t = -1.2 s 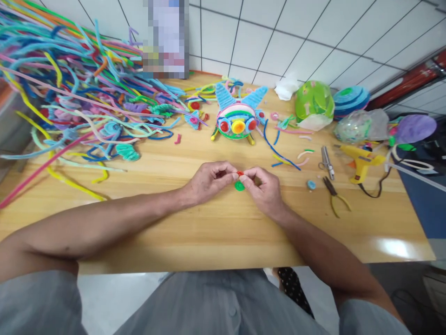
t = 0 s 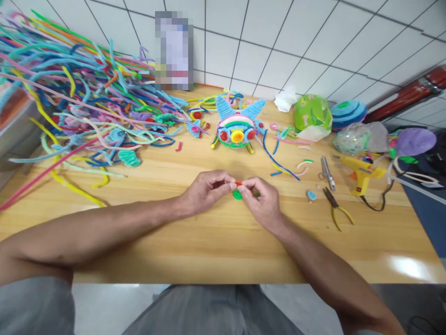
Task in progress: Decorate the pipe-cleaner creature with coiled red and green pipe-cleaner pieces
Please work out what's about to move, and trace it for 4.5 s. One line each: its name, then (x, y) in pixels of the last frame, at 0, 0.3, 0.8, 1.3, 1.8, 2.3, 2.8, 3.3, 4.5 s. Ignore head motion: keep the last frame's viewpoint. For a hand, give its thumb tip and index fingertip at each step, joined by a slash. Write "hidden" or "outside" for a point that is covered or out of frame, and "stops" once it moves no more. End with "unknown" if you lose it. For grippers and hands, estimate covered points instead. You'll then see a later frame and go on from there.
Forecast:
curved green pipe-cleaner piece: (256, 196) (256, 196) (256, 196) (256, 196) (256, 196) (256, 196) (256, 196) (258, 189) (261, 163)
left hand: (238, 186)/(236, 190) (235, 190)/(238, 193) (238, 189)/(237, 192) (237, 189)/(235, 191) (237, 186)/(234, 190) (234, 182)/(232, 186) (232, 179)/(229, 183) (235, 179)/(231, 184) (235, 180)/(233, 185)
right hand: (240, 187)/(239, 191) (241, 189)/(239, 194) (240, 188)/(238, 192) (239, 187)/(239, 191) (239, 186)/(239, 190) (238, 182)/(238, 183) (241, 195)/(240, 192) (257, 182)/(257, 184) (238, 181)/(238, 184)

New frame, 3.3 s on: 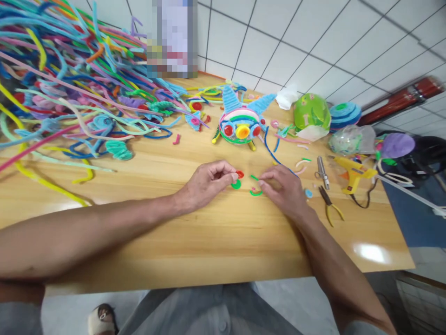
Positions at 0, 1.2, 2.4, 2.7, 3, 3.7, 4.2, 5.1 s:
red pipe-cleaner coil: (240, 174) (239, 175) (243, 185) stops
curved green pipe-cleaner piece: (260, 187) (263, 160) stops
left hand: (240, 177)/(234, 181) (241, 178)/(237, 182) (240, 187)/(241, 189) (241, 188)/(242, 191) (241, 189)/(243, 192) (243, 188)/(243, 192) stops
right hand: (259, 180)/(259, 181) (242, 178)/(242, 181) (246, 186)/(246, 192) stops

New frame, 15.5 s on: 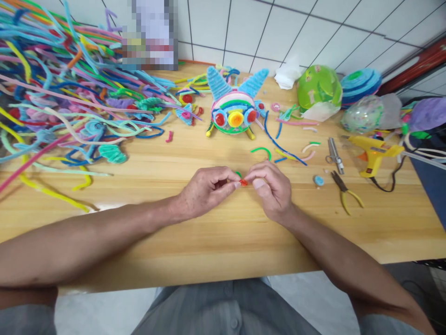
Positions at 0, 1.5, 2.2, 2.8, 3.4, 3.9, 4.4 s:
right hand: (254, 180)/(245, 183) (253, 177)/(247, 183) (250, 178)/(252, 182) (248, 181)/(245, 176) (252, 178)/(253, 179) stops

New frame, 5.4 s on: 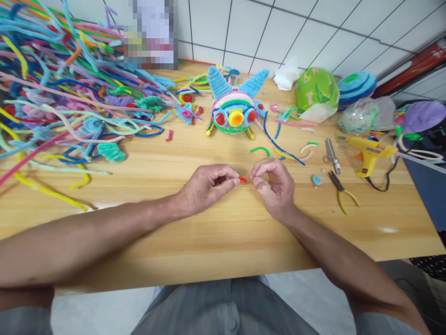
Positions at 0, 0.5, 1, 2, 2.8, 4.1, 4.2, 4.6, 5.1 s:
red pipe-cleaner coil: (243, 180) (243, 179) (243, 179) (237, 172) (239, 173) (251, 174) (249, 171) (248, 162) (221, 171)
left hand: (239, 181)/(239, 186) (240, 181)/(239, 185) (239, 181)/(239, 186) (237, 176)/(235, 178) (244, 179)/(236, 180) (253, 177)/(243, 178) (251, 175)/(242, 176) (250, 166)/(240, 168) (215, 175)/(210, 178)
right hand: (255, 177)/(256, 178) (253, 177)/(253, 179) (253, 175)/(250, 174) (264, 168)/(261, 170) (267, 163)/(264, 165) (264, 163)/(260, 166) (263, 163)/(260, 165) (266, 162)/(262, 165) (266, 160)/(263, 165)

